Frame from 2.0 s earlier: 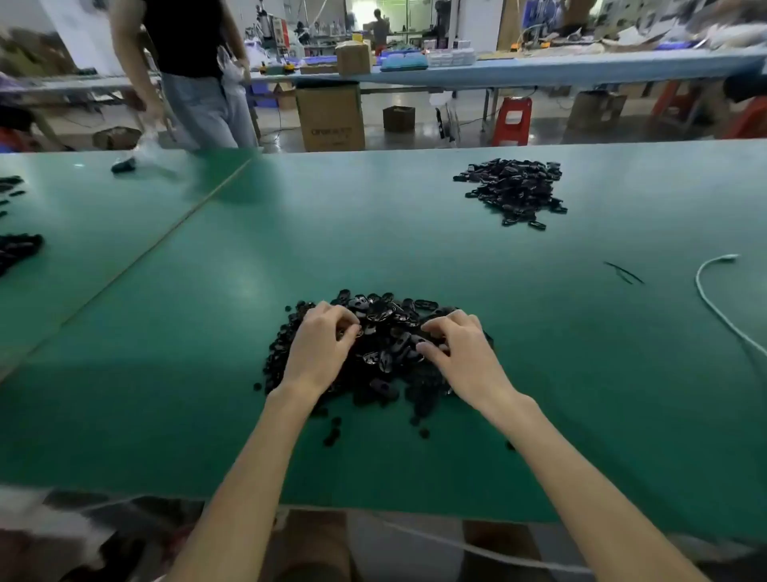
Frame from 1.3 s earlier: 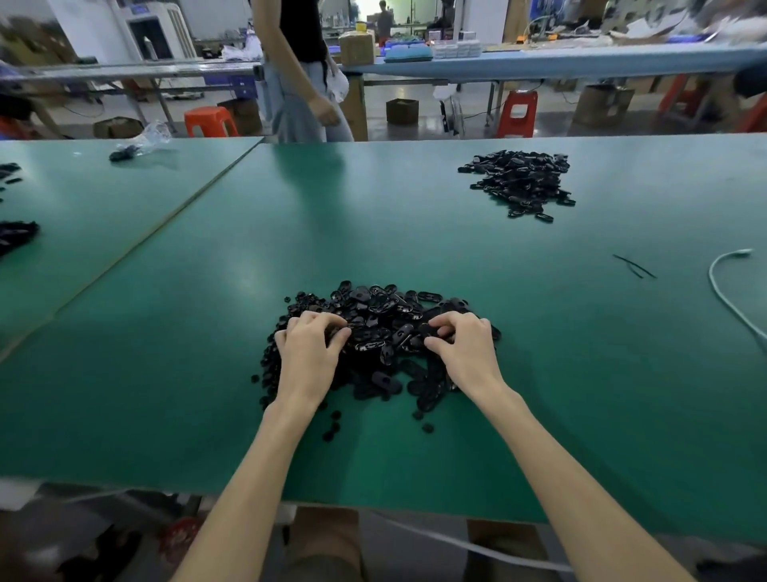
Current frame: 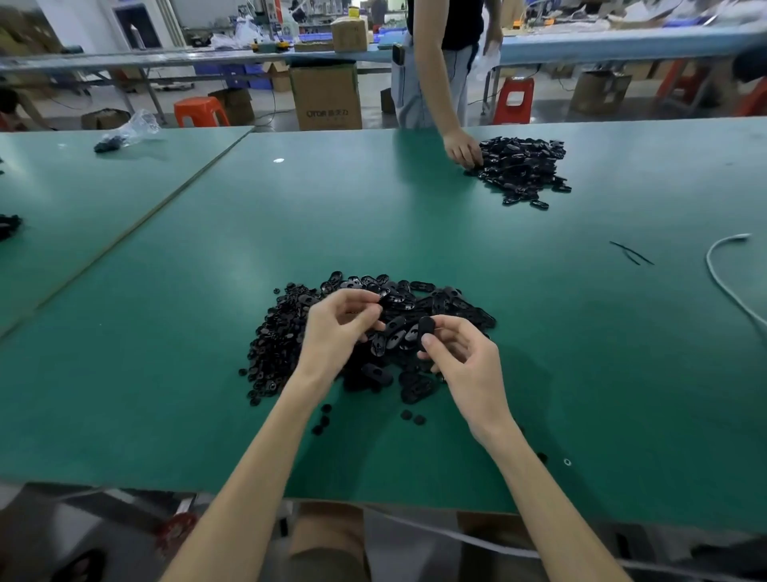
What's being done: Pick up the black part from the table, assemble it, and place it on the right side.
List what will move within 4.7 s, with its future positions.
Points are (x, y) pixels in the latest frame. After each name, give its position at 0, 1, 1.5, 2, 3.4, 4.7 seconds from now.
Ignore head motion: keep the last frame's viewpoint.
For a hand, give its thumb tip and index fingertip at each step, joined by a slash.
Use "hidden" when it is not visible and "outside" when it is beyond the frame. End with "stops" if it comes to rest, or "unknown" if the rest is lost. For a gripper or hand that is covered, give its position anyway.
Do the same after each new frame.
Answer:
black oval plastic part: (425, 326) (427, 326) (424, 326) (423, 331) (428, 341) (414, 337)
left hand: (377, 310)/(376, 300) (398, 325)/(400, 311) (410, 329)/(410, 315) (421, 337)/(412, 321) (421, 341)/(425, 329) (408, 330)/(414, 311)
right hand: (425, 338)/(428, 322) (427, 335)/(434, 318) (435, 333)/(436, 319) (438, 334)/(432, 324) (435, 331)/(438, 338) (425, 334)/(428, 332)

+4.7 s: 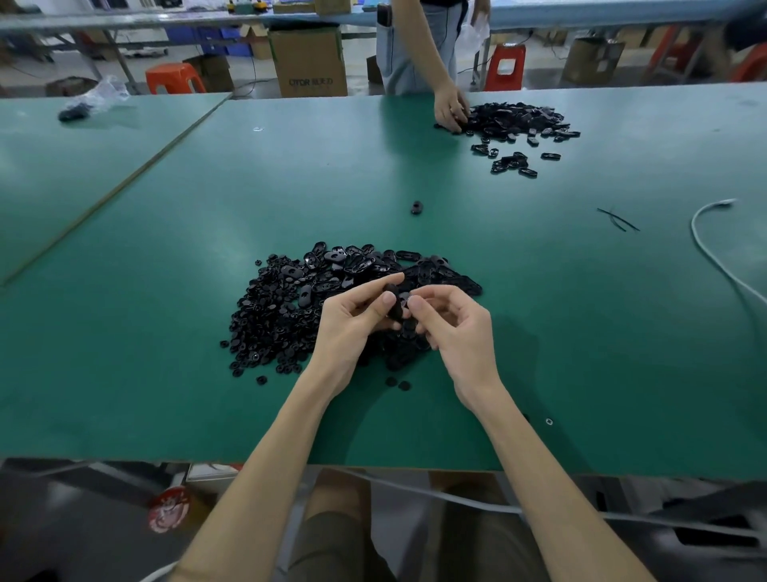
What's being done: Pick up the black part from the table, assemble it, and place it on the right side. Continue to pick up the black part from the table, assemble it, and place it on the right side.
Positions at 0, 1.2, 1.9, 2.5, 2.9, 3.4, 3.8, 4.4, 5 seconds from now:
black oval plastic part: (399, 302) (403, 309) (410, 306) (435, 265) (525, 306) (528, 322) stops
left hand: (394, 297)/(400, 278) (396, 314)/(409, 299) (403, 313)/(407, 297) (425, 269)/(435, 256) (511, 299)/(522, 297) (399, 282)/(391, 279) (405, 291)/(397, 293) (411, 282)/(406, 284) (281, 299)/(277, 289)
right hand: (411, 300)/(414, 298) (410, 313)/(415, 306) (415, 307)/(420, 301) (413, 313)/(413, 302) (424, 318)/(420, 305) (414, 314)/(414, 300) (417, 313)/(419, 300) (437, 292)/(432, 290) (424, 311)/(423, 289)

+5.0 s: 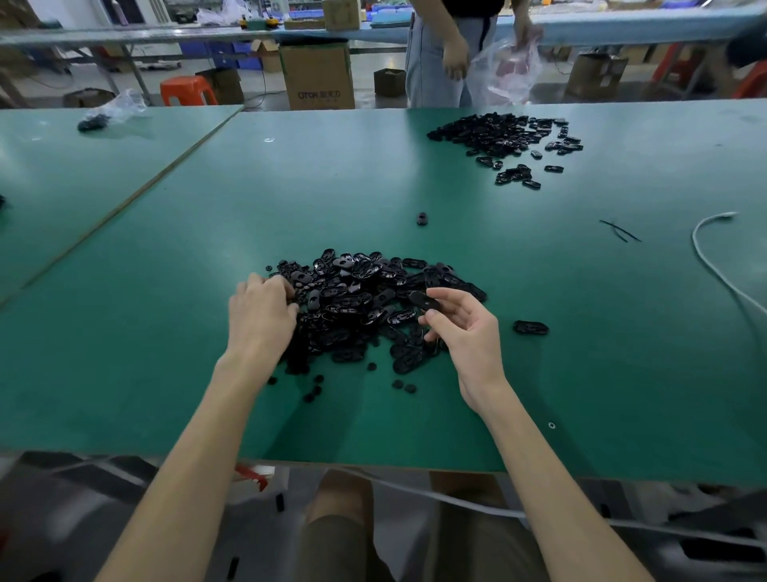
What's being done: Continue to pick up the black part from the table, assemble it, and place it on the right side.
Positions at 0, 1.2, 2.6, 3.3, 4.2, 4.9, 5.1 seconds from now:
black oval plastic part: (425, 301) (424, 299) (426, 293) (423, 294) (424, 293) (411, 293) (414, 295)
left hand: (291, 302)/(287, 292) (413, 301)/(410, 292) (420, 303)/(409, 291) (421, 304)/(414, 294) (417, 299)/(421, 286) (410, 291)/(413, 279) (411, 297)/(417, 282)
right hand: (430, 316)/(429, 295) (421, 312)/(433, 299) (428, 307)/(431, 299) (429, 309)/(427, 295) (436, 293)/(434, 293) (418, 307)/(412, 305) (419, 311)/(414, 303)

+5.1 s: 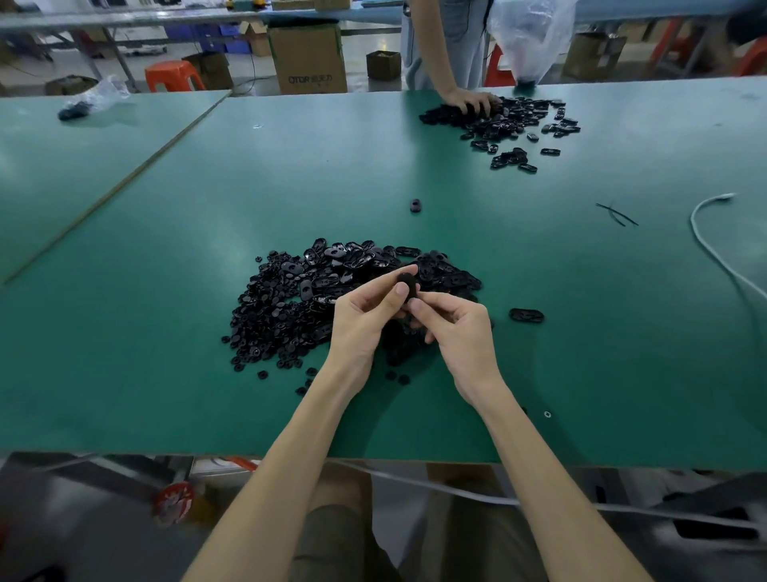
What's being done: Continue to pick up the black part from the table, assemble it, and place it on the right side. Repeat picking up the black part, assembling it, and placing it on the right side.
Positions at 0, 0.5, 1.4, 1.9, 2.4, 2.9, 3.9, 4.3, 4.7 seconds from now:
black oval plastic part: (407, 286) (418, 290) (410, 296) (421, 290) (449, 262) (472, 284) (516, 326) stops
left hand: (404, 287)/(410, 272) (411, 293)/(412, 284) (405, 304)/(411, 290) (416, 299)/(420, 281) (438, 270)/(449, 252) (517, 301)/(526, 294) (402, 295)/(401, 291) (411, 303)/(423, 295) (294, 304)/(292, 296)
right hand: (412, 301)/(407, 294) (422, 292)/(422, 294) (418, 300)/(419, 302) (431, 293)/(431, 296) (433, 296)/(425, 297) (439, 298)/(432, 293) (437, 297)/(430, 292) (427, 290)/(419, 295) (423, 303)/(425, 287)

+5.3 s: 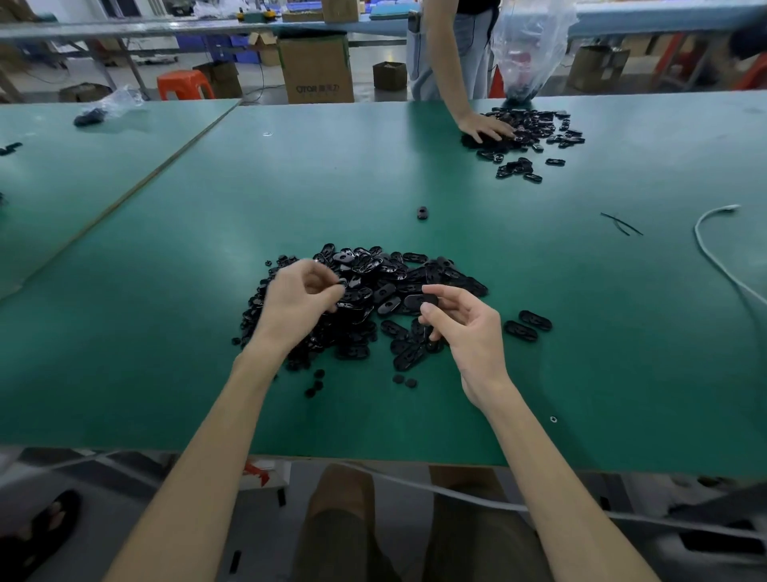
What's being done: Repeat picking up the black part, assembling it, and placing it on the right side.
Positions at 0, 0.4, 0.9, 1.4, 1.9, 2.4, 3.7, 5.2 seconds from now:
left hand: (340, 291)/(335, 287) (410, 297)/(406, 290) (405, 295)/(402, 285) (409, 296)/(406, 290) (408, 300)/(405, 300) (409, 304)/(404, 304) (427, 310)/(417, 305) (419, 305)/(418, 305)

